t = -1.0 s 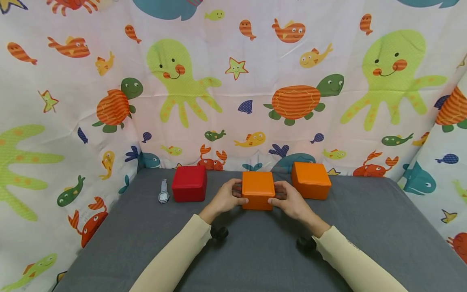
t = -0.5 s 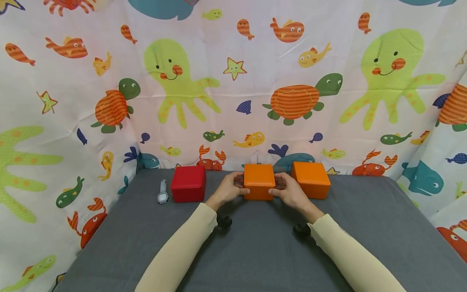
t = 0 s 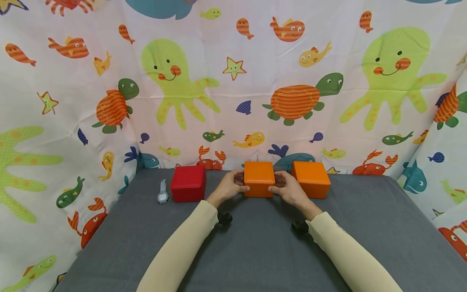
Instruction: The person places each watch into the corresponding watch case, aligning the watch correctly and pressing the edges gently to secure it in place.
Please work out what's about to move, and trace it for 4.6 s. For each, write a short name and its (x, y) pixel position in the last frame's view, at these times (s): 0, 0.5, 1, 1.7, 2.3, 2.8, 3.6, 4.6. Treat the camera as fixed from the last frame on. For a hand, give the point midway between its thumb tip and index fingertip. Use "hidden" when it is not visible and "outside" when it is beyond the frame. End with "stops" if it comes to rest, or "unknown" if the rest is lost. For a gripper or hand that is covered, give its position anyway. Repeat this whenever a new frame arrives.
red watch case: (188, 183) (188, 183) (188, 183) (188, 183) (188, 183) (196, 185) (211, 189) (211, 189)
left hand: (249, 179) (240, 187) (221, 192) (189, 181) (182, 183) (189, 186) (204, 195) (205, 196)
right hand: (272, 180) (274, 182) (244, 187) (208, 187) (201, 183) (210, 185) (225, 191) (221, 188)

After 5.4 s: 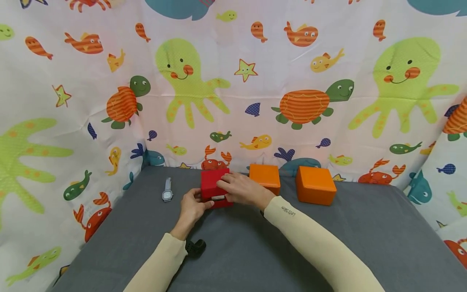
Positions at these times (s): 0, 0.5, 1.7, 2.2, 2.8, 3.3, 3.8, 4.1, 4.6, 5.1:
left hand: (210, 194) (210, 195) (210, 195) (201, 192) (181, 191) (171, 193) (168, 196) (170, 193) (172, 194) (173, 197)
right hand: (225, 191) (221, 173) (225, 153) (228, 172) (219, 189) stops

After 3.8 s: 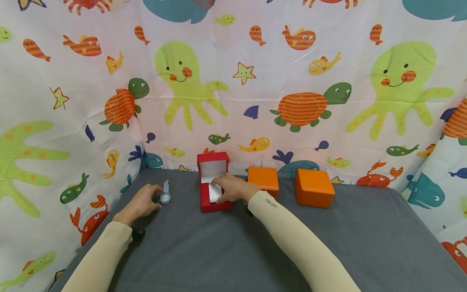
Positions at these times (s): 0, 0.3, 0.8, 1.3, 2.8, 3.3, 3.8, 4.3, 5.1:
gray wristwatch: (166, 197) (166, 197) (166, 197) (168, 200) (187, 196) (209, 193) (227, 196) (234, 200) (236, 200)
white watch cushion: (215, 193) (215, 193) (215, 193) (215, 194) (222, 199) (230, 203) (242, 203) stops
left hand: (166, 198) (168, 196) (170, 197) (172, 199) (190, 195) (211, 192) (228, 196) (235, 199) (239, 201)
right hand: (216, 193) (216, 193) (216, 193) (215, 194) (222, 197) (231, 200) (242, 200) (246, 199) (246, 198)

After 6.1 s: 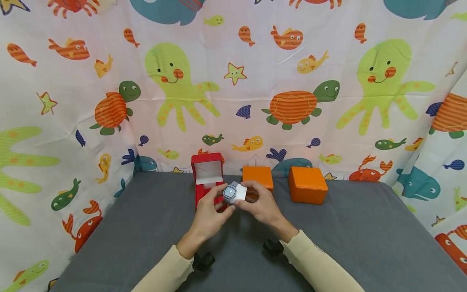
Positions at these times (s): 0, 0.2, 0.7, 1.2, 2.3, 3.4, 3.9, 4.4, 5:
gray wristwatch: (230, 192) (230, 192) (233, 197) (233, 200) (232, 202) (233, 205) (230, 201) stops
white watch cushion: (239, 193) (238, 192) (240, 196) (241, 198) (237, 201) (233, 203) (231, 205) stops
left hand: (234, 196) (235, 196) (233, 194) (231, 198) (233, 200) (237, 205) (234, 200) stops
right hand: (240, 193) (240, 193) (241, 195) (242, 196) (240, 200) (238, 201) (235, 202) stops

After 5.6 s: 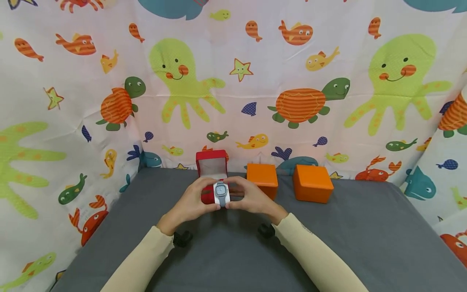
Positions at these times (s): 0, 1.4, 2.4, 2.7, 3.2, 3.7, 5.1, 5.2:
red watch case: (213, 178) (213, 178) (211, 183) (211, 182) (212, 182) (212, 184) (212, 189) (212, 189)
left hand: (221, 194) (215, 188) (212, 190) (207, 193) stops
right hand: (227, 193) (218, 188) (222, 171) (222, 156) (217, 158) (219, 169) (223, 194) (223, 194)

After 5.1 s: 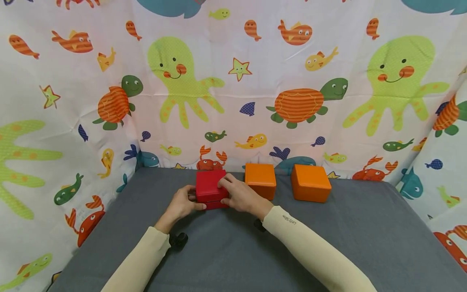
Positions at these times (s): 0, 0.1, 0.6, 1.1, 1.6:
left hand: (205, 195) (205, 196) (203, 192) (200, 183) unknown
right hand: (222, 194) (223, 194) (228, 189) (223, 183) unknown

